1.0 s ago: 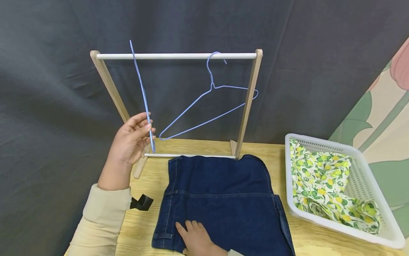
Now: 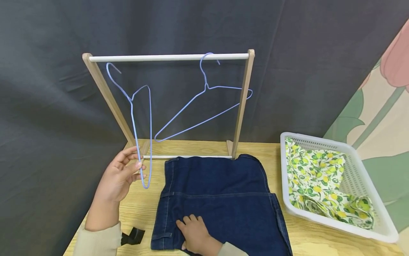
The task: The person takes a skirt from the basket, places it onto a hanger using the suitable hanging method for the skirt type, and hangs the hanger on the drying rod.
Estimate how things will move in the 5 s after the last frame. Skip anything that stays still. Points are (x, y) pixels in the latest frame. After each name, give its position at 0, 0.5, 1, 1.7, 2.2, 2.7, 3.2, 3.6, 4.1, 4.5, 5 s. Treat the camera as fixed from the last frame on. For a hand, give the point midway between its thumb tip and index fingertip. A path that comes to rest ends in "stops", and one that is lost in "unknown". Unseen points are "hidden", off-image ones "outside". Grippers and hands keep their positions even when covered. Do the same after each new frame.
light blue wire hanger: (136, 128) (136, 147) (142, 164) (150, 175) (150, 178) (147, 182) (150, 185) (153, 187) (156, 190) (158, 191) (162, 192)
dark blue denim skirt: (219, 203) (219, 203) (219, 203) (221, 201) (222, 202) (222, 202) (224, 201) (226, 201) (228, 201) (230, 200) (233, 199)
left hand: (144, 156) (144, 176) (148, 192) (153, 200) (152, 205) (151, 209) (154, 211) (158, 213) (162, 216) (164, 218) (168, 221)
right hand: (183, 236) (183, 233) (183, 230) (189, 222) (193, 220) (195, 216) (199, 214) (204, 211) (207, 207) (209, 199) (211, 195)

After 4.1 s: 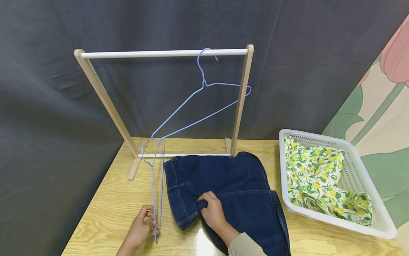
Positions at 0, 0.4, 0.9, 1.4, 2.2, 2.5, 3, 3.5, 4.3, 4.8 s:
light blue wire hanger: (154, 189) (156, 190) (160, 192) (163, 193) (167, 193) (164, 195) (163, 195) (159, 193) (158, 190) (159, 187)
dark blue denim skirt: (227, 199) (229, 199) (233, 198) (237, 197) (229, 199) (225, 200) stops
left hand: (160, 216) (163, 217) (167, 221) (171, 222) (175, 225) (172, 225) (169, 222) (164, 222) (160, 224) (159, 224)
right hand: (207, 206) (208, 198) (210, 194) (216, 186) (203, 206) (201, 212) (194, 222) (186, 225) (189, 214) (191, 205)

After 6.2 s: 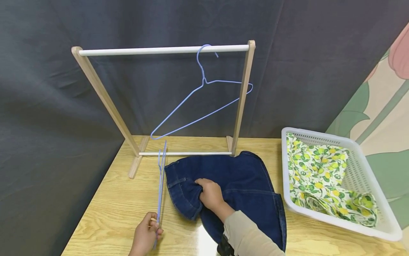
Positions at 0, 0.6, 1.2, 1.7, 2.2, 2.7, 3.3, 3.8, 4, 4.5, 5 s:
light blue wire hanger: (160, 188) (165, 190) (171, 193) (176, 194) (184, 192) (189, 192) (193, 194) stops
left hand: (163, 222) (169, 222) (177, 225) (181, 226) (186, 227) (189, 227) (191, 227) (184, 222) (179, 217) (174, 210) (177, 207)
right hand: (204, 186) (205, 179) (202, 189) (200, 198) (201, 204) (204, 198) (201, 182) (201, 179) (199, 181) stops

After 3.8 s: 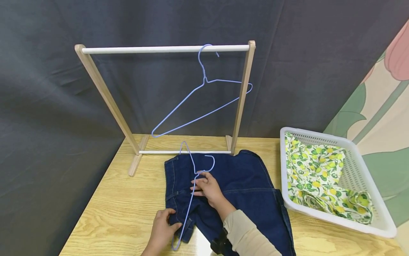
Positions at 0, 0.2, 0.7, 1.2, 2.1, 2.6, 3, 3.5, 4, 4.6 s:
light blue wire hanger: (193, 193) (193, 193) (193, 194) (193, 195) (195, 196) (196, 197) (198, 196) (203, 198) (206, 197) (207, 196)
dark blue denim skirt: (229, 194) (228, 194) (228, 194) (228, 194) (227, 194) (227, 195) (227, 195) (220, 198) (217, 200) (213, 201)
left hand: (184, 219) (179, 214) (173, 207) (176, 204) (178, 192) (177, 189) (175, 187) (169, 183) (164, 180) (159, 178)
right hand: (200, 177) (198, 179) (198, 180) (198, 181) (199, 182) (201, 181) (203, 182) (208, 182) (210, 182) (212, 182)

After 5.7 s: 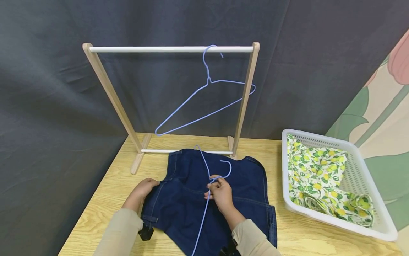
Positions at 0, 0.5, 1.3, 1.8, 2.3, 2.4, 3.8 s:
dark blue denim skirt: (210, 202) (210, 201) (210, 202) (209, 201) (208, 200) (207, 200) (204, 196)
left hand: (162, 183) (170, 177) (175, 170) (177, 163) (182, 156) (182, 156) (168, 154)

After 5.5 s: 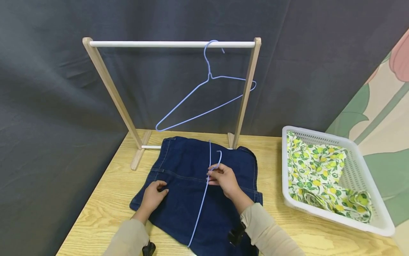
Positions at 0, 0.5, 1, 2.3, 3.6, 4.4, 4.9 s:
light blue wire hanger: (206, 188) (204, 187) (201, 186) (191, 181) (167, 170) (155, 167) (151, 165)
dark blue denim skirt: (199, 193) (199, 193) (199, 193) (199, 191) (193, 190) (185, 189) (182, 189)
left hand: (172, 188) (193, 199) (202, 209) (194, 204) (168, 199) (159, 193) (154, 190)
right hand: (214, 172) (212, 170) (209, 168) (213, 160) (242, 137) (249, 118) (251, 108)

